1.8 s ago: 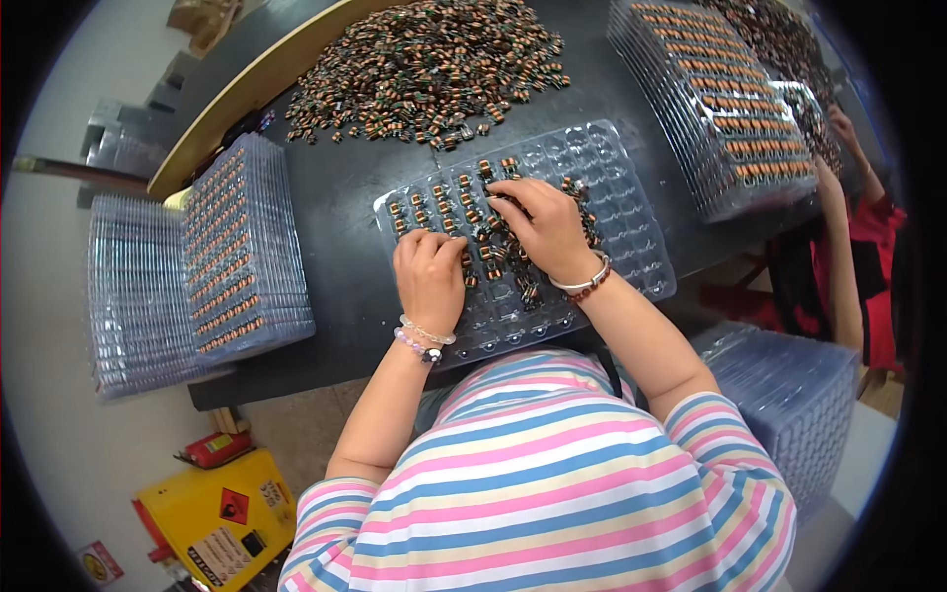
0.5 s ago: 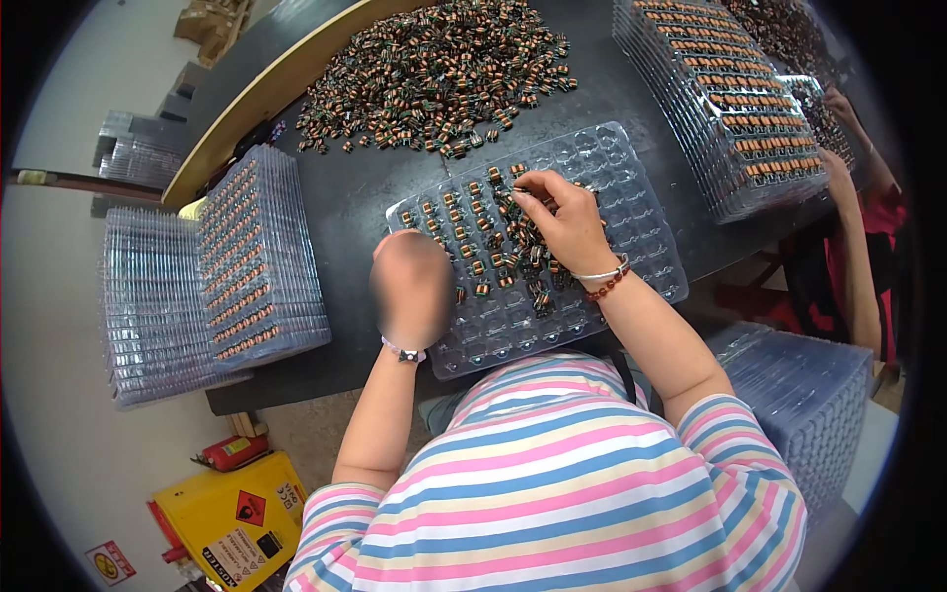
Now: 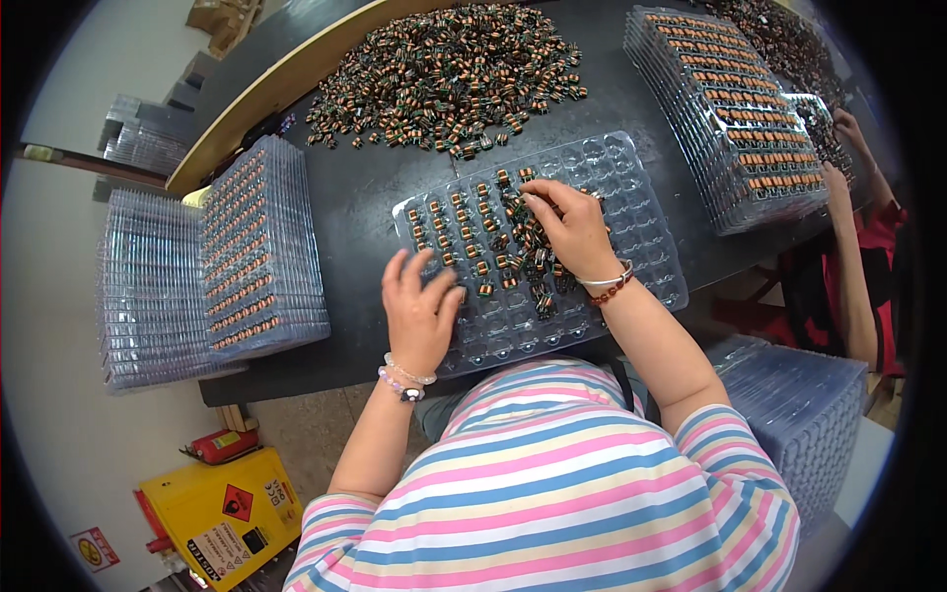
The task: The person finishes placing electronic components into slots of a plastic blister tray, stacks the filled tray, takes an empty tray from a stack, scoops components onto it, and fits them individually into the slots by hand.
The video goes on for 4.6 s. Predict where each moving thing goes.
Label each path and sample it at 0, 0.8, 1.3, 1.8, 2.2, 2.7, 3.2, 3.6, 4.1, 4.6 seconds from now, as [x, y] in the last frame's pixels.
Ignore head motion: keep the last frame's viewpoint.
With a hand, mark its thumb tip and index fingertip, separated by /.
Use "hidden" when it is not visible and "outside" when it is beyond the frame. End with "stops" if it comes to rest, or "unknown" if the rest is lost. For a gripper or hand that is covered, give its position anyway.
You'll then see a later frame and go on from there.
small copper-wound coil: [522, 194] [522, 196] [522, 197] [523, 194] [523, 197] [454, 272] [464, 272] hidden hidden hidden
small copper-wound coil: hidden [446, 319] [446, 319] [446, 319] [446, 319] [443, 310] [448, 280] hidden hidden hidden
small copper-wound coil: hidden hidden hidden hidden hidden hidden hidden hidden [514, 226] [538, 217]
left hand: [450, 291]/[445, 265] [425, 274]/[427, 265] [424, 276]/[423, 267] [434, 271]/[429, 265] [431, 285]/[430, 269] [441, 320]/[440, 311] [448, 290]/[447, 281] [446, 280]/[448, 279] [481, 260]/[475, 254] [488, 245]/[485, 240]

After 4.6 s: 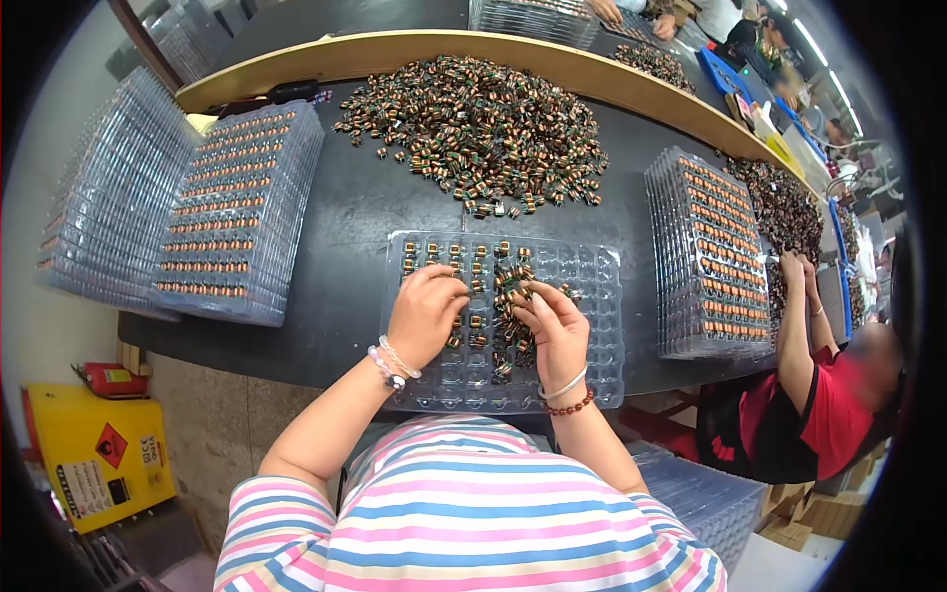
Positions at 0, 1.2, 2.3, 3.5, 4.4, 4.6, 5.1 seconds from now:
small copper-wound coil: [519, 293] [513, 299] [499, 307] [506, 300] hidden hidden hidden
left hand: [465, 300]/[463, 294] [496, 286]/[501, 270] [445, 342]/[444, 337] [407, 336]/[409, 318] [391, 343]/[397, 333] [403, 362]/[408, 330] [486, 286]/[494, 262]
right hand: [536, 298]/[528, 282] [518, 309]/[517, 291] [503, 322]/[504, 303] [513, 313]/[514, 299] [479, 338]/[475, 327] [497, 325]/[497, 316] [522, 321]/[525, 312]

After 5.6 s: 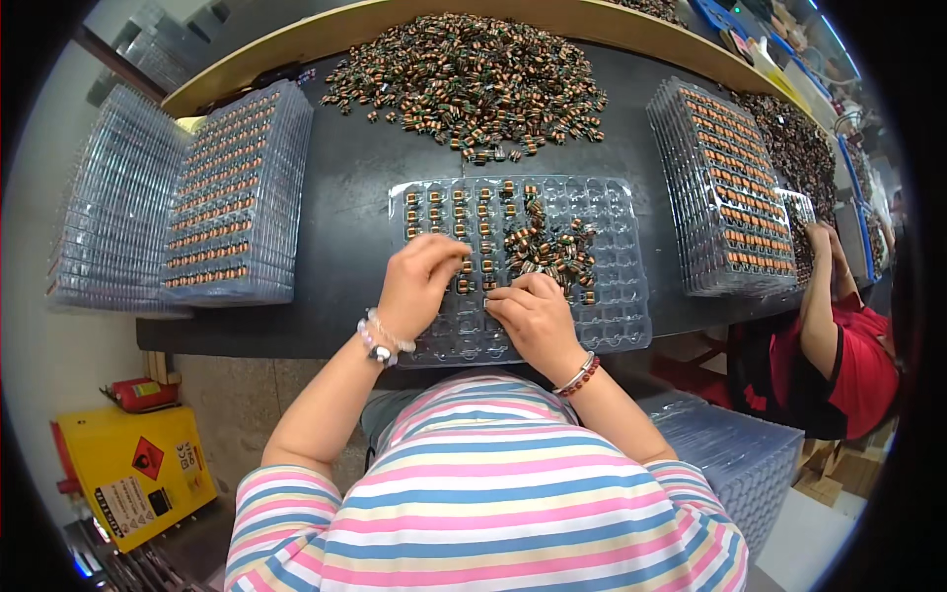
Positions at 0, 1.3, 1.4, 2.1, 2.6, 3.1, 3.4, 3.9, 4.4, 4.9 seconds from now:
left hand: [460, 261]/[466, 251] [457, 272]/[467, 260] [459, 271]/[465, 262] [460, 265]/[455, 256] [485, 187]/[493, 171] [474, 215]/[479, 193] [480, 209]/[487, 192] [484, 201]/[493, 194] [478, 200]/[479, 188] [489, 252]/[492, 236]
right hand: [499, 315]/[495, 309] [493, 273]/[494, 262] [493, 260]/[493, 249] [490, 247]/[491, 241] [752, 488]/[753, 456] [722, 455]/[707, 467] [559, 199]/[553, 182] [522, 194]/[518, 181] [563, 230]/[559, 220] [524, 299]/[522, 289]

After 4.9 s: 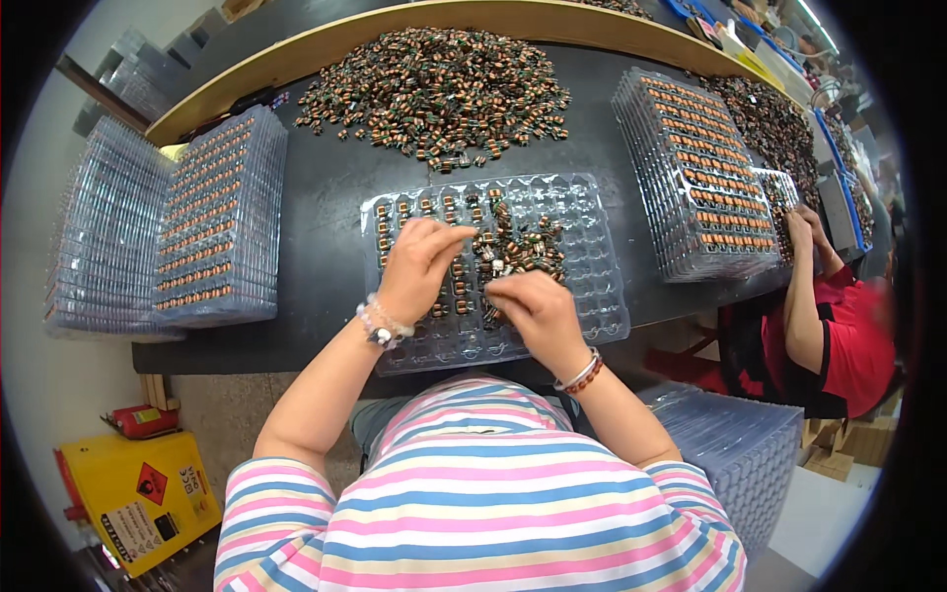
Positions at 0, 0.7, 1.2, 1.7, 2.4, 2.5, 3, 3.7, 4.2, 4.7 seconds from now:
small copper-wound coil: hidden [502, 299] [485, 302] [453, 313] stops
small copper-wound coil: hidden hidden hidden hidden hidden hidden hidden hidden [461, 267] [386, 266]
small copper-wound coil: hidden hidden hidden hidden hidden hidden hidden [511, 271] [492, 288] [415, 305]
left hand: [461, 256]/[462, 240] [434, 297]/[438, 282] [426, 269]/[435, 250] [394, 315]/[387, 301] [429, 338]/[428, 298] [468, 292]/[478, 260] [442, 292]/[442, 274] [471, 233]/[473, 227] [453, 278]/[457, 258] [379, 279]/[386, 255]
right hand: [498, 299]/[494, 289] [513, 309]/[511, 297] [503, 309]/[500, 299] [477, 322]/[475, 316] [500, 323]/[496, 310] [504, 322]/[501, 310] [498, 310]/[486, 297] [524, 286]/[517, 272] [504, 295]/[491, 283] [427, 313]/[424, 304]

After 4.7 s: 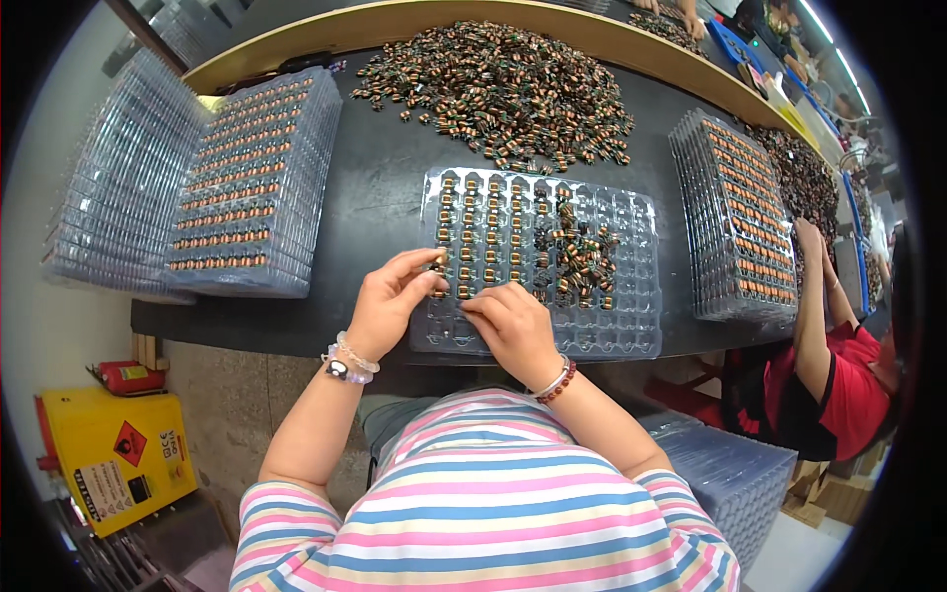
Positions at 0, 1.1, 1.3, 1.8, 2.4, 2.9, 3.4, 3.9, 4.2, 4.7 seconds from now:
small copper-wound coil: [441, 262] [445, 303] hidden hidden hidden hidden hidden hidden hidden hidden
small copper-wound coil: hidden hidden [534, 279] [540, 315] [547, 313] [542, 310] stops
small copper-wound coil: hidden hidden hidden hidden [573, 298] [567, 307] [565, 310] [559, 301] stops
left hand: [433, 274]/[442, 250] [449, 308]/[453, 297] [519, 287]/[520, 274] [512, 324]/[519, 315] [522, 318]/[533, 310] [539, 318]/[537, 310] [509, 323]/[516, 310] [532, 268]/[535, 258] [533, 269]/[535, 258] [533, 245]/[545, 229]
right hand: [474, 316]/[473, 307] [557, 297]/[554, 281] [558, 300]/[556, 288] [558, 300]/[558, 284] [584, 301]/[577, 288] [570, 313]/[569, 304] [567, 315]/[572, 301] [556, 310]/[566, 302] stops

